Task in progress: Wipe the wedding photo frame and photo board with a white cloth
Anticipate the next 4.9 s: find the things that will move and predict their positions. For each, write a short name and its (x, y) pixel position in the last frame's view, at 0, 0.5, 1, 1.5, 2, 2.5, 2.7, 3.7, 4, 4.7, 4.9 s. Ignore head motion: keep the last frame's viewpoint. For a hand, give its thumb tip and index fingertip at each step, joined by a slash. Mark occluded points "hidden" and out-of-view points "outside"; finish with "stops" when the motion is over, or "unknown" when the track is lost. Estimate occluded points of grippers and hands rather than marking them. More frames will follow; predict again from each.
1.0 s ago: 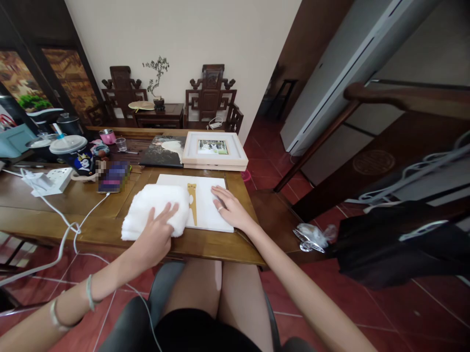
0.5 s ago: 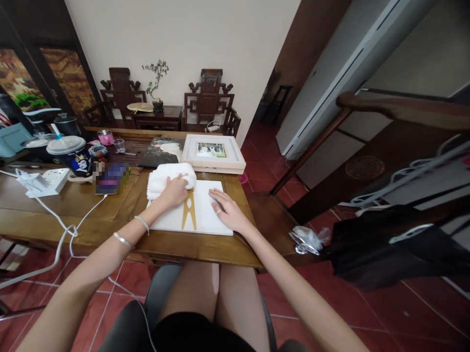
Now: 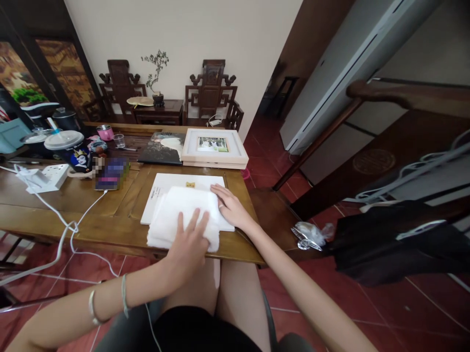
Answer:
folded white cloth: (185, 218) (185, 180) (186, 219) (184, 183) (182, 208) (203, 197) (203, 226) (182, 181) (190, 224) (187, 206) (186, 216)
left hand: (197, 244)/(205, 244) (199, 194)/(203, 191) (201, 248)/(204, 246) (200, 198)/(204, 194) (197, 230)/(202, 227) (219, 221)/(221, 216) (225, 255)/(227, 249) (200, 194)/(202, 192) (213, 242)/(213, 238) (204, 226)/(207, 222) (204, 239)/(209, 233)
right hand: (216, 200)/(206, 188) (214, 199)/(206, 190) (217, 201)/(206, 189) (214, 199)/(206, 190) (214, 199)/(206, 189) (228, 185)/(220, 177) (228, 185)/(215, 183) (216, 199)/(207, 191) stops

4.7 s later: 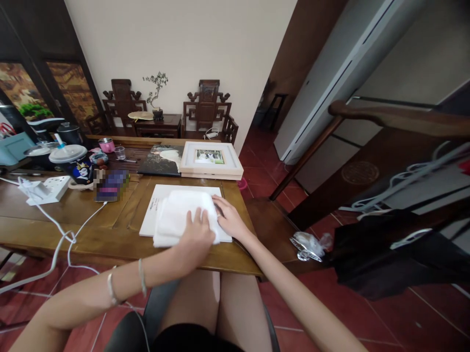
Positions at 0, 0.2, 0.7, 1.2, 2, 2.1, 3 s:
folded white cloth: (186, 216) (185, 227) (159, 186) (151, 221) (146, 232) stops
left hand: (203, 236)/(205, 232) (203, 250)/(207, 244) (173, 202)/(176, 198) (148, 247)/(161, 252) (139, 262)/(156, 266) (142, 262)/(161, 264) (146, 260)/(160, 265)

